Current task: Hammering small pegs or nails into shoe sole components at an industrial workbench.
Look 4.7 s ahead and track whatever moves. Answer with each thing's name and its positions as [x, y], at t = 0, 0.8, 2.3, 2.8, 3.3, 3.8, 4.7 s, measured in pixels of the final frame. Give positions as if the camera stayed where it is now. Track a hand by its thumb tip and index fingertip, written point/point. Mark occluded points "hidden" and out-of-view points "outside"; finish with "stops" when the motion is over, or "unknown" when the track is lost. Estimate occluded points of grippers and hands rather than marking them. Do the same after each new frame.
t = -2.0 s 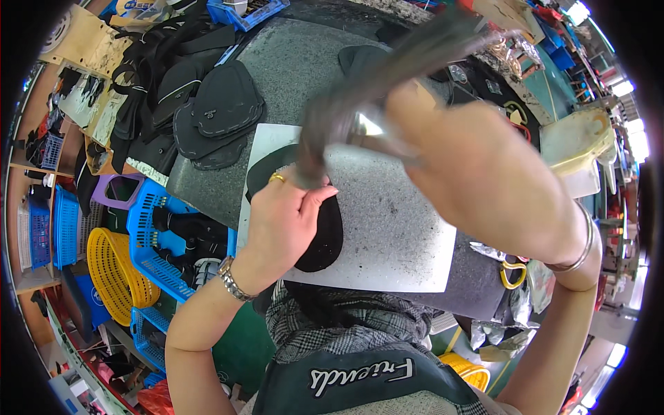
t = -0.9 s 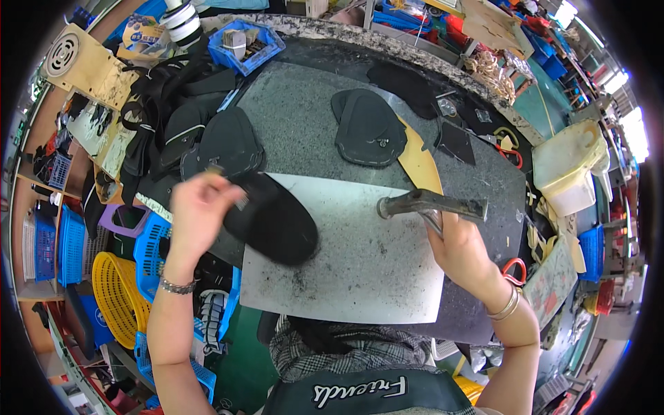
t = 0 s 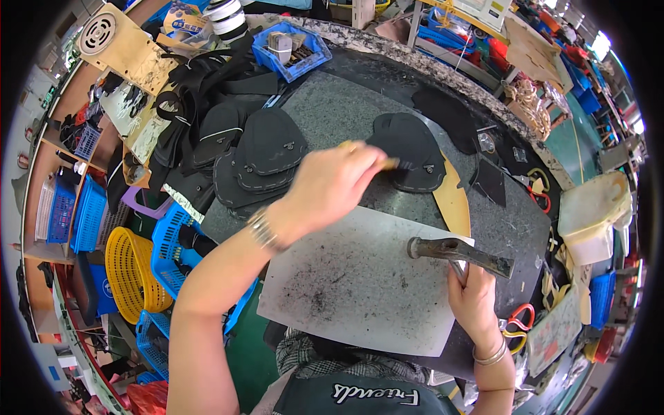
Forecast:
metal claw hammer: [456, 256] [387, 284] [440, 251] [433, 238] [429, 231] [406, 252] [428, 206]
slim punch awl: [382, 162] [242, 303] [326, 275] [322, 266] [319, 257] [315, 248] [322, 251]
black shoe component: [409, 153] [315, 258] [310, 263] stops
left hand: [371, 178]/[377, 169] [261, 299]/[269, 289] [331, 286]/[328, 283] [334, 281]/[329, 272] [330, 272]/[325, 269] [332, 264]/[330, 261] [334, 264]/[329, 260]
right hand: [452, 274]/[458, 256] [402, 294]/[394, 279] [421, 285]/[434, 238] [428, 260]/[436, 226] [430, 250]/[434, 223] [398, 270]/[380, 254] [414, 221]/[406, 196]

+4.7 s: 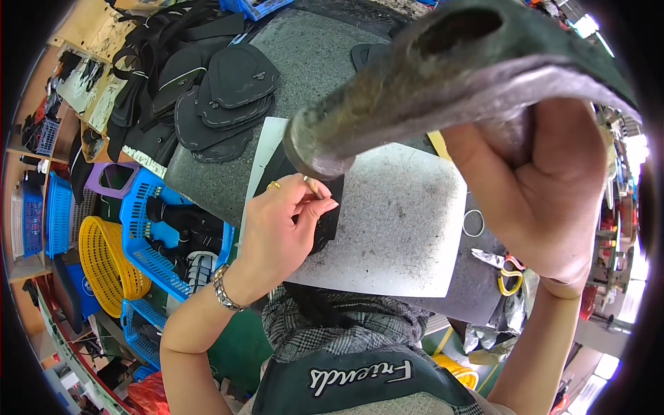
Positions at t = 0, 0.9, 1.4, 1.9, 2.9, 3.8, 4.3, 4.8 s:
metal claw hammer: [467, 88] [427, 157] [389, 219] [394, 211] [336, 161] [342, 141] [344, 117] [350, 117]
slim punch awl: [310, 186] [252, 182] [228, 209] [248, 199] hidden [273, 176] [262, 172] [257, 166]
left hand: [325, 200]/[319, 196] [271, 183]/[269, 176] [248, 214]/[244, 202] [267, 211]/[265, 205] [278, 201]/[269, 201] [276, 187]/[276, 182] [280, 183]/[275, 177] [275, 175]/[271, 165]
right hand: [448, 110]/[443, 74] [425, 181]/[418, 162] [396, 225]/[384, 216] [397, 221]/[396, 213] [358, 155]/[316, 135] [349, 174]/[311, 150] [360, 153]/[318, 131] [354, 160]/[336, 141]

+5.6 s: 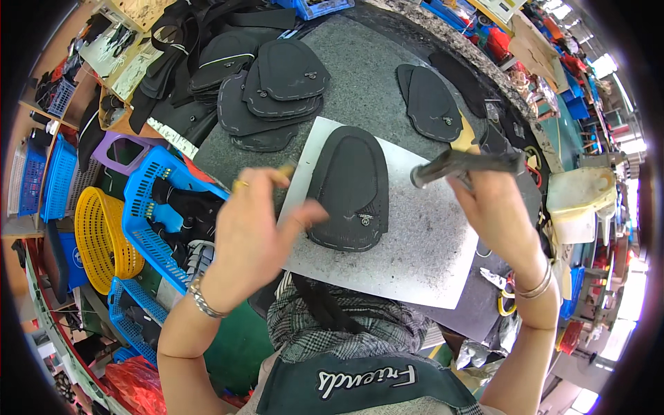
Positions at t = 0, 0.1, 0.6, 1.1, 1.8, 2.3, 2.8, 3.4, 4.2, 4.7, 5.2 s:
metal claw hammer: [459, 168] [462, 182] [462, 219] [390, 230] [459, 204] [492, 199] [452, 210] [445, 200] [461, 177] [438, 177] [455, 143]
slim punch awl: [282, 173] [310, 191] [336, 247] [313, 245] hidden hidden [333, 208] [341, 202] [333, 187] [330, 178] [327, 169]
black shoe component: [349, 190] [351, 190] [329, 205] [336, 213] stops
left hand: [307, 204]/[276, 184] [333, 230]/[297, 199] [334, 276]/[322, 251] [322, 255]/[335, 241] [338, 248]/[338, 242] [342, 253]/[350, 242] [336, 231]/[342, 217] [342, 228]/[347, 214] [348, 208]/[345, 198] [351, 213]/[351, 211] [345, 194]/[345, 187]
right hand: [455, 185]/[460, 164] [451, 202]/[460, 180] [447, 229]/[454, 212] [391, 243]/[391, 220] [452, 252]/[461, 203] [470, 249]/[489, 199] [470, 255]/[463, 214] [471, 240]/[463, 202] [484, 222]/[474, 183] [474, 211]/[460, 174] [480, 196]/[477, 159]

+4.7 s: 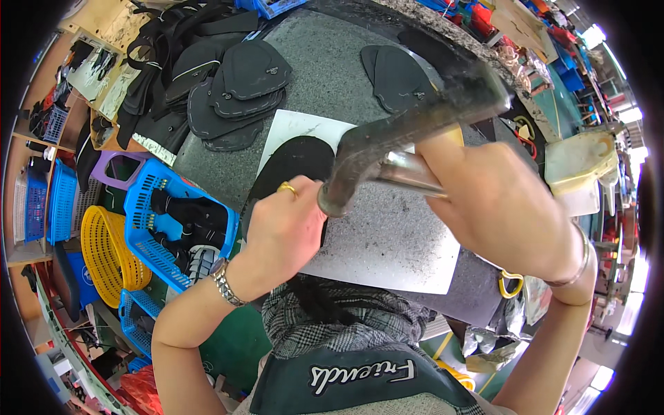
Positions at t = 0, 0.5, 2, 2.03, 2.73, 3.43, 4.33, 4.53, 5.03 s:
metal claw hammer: [394, 150] [404, 111] [366, 113] [368, 120] [367, 47] [348, 89] [352, 4] [339, 8] [393, 144]
slim punch awl: [297, 168] [294, 160] hidden hidden [306, 146] hidden [301, 130] [305, 132] [278, 253]
black shoe component: [290, 182] [290, 182] [290, 182] [290, 182] [290, 182] [290, 182] [290, 182] [290, 182] [295, 214]
left hand: [322, 201]/[322, 198] [315, 183]/[314, 175] [320, 169]/[321, 160] [320, 164]/[320, 157] [321, 158]/[316, 156] [315, 149]/[313, 146] [316, 139]/[312, 135] [316, 138]/[312, 136] [294, 255]/[291, 247]
right hand: [443, 183]/[417, 143] [445, 165]/[431, 124] [425, 153]/[428, 126] [425, 154]/[429, 127] [418, 110]/[423, 75] [415, 116]/[419, 92] [407, 76]/[425, 55] [406, 97]/[416, 72] [423, 176]/[425, 162]

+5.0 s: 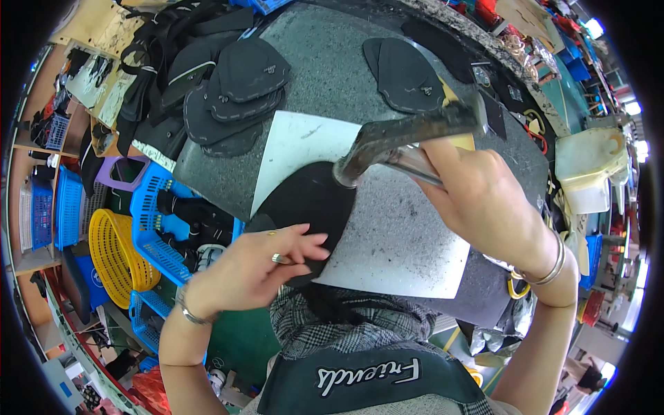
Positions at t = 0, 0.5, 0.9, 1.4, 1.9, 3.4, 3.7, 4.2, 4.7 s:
metal claw hammer: [403, 145] [395, 218] [393, 200] [406, 243] [438, 222] [435, 214] [469, 176] [451, 182] [465, 162]
slim punch awl: [284, 259] [279, 242] [292, 238] [295, 222] hidden hidden hidden [336, 190] hidden
black shoe component: [301, 218] [291, 230] [293, 233] [294, 227] stops
left hand: [301, 260]/[298, 253] [295, 256]/[298, 244] [307, 252]/[308, 246] [312, 245]/[309, 235] [318, 239]/[315, 229] [341, 229]/[334, 227] [348, 229]/[340, 221] [347, 213]/[341, 209] [353, 213]/[343, 209]
right hand: [434, 179]/[437, 165] [416, 235]/[413, 218] [399, 232]/[406, 211] [404, 275]/[382, 249] [427, 277]/[409, 235] [448, 236]/[430, 208] [453, 229]/[444, 199] [453, 212]/[439, 187] [454, 181]/[450, 153]

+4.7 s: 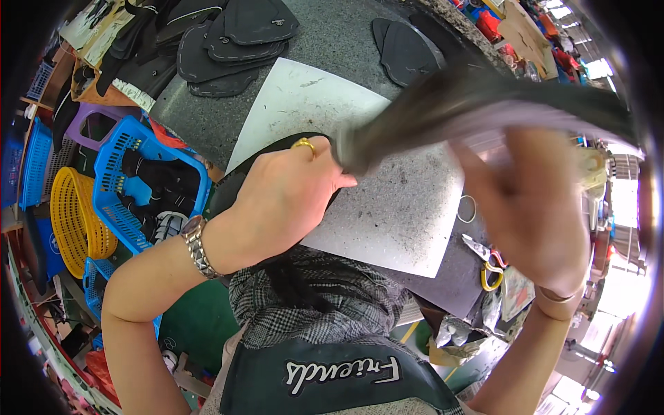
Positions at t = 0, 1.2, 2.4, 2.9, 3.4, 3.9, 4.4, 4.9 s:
metal claw hammer: [482, 114] [428, 149] [433, 173] [402, 203] [437, 181] [506, 158] [407, 209] [447, 218]
slim punch awl: hidden [327, 238] [287, 181] [302, 186] [302, 175] [333, 204] [319, 186] [328, 191]
black shoe component: [275, 197] [280, 179] [334, 151] stops
left hand: [340, 174]/[331, 168] [296, 216]/[323, 179] [298, 203]/[298, 196] [303, 199]/[303, 195] [314, 201]/[306, 194] [330, 219]/[319, 207] [321, 210]/[325, 202] [325, 215]/[330, 207]
right hand: [468, 134]/[470, 103] [423, 175]/[432, 155] [423, 194]/[431, 174] [409, 224]/[406, 186] [432, 222]/[426, 179] [489, 193]/[508, 152] [412, 222]/[410, 186] [453, 217]/[439, 196]

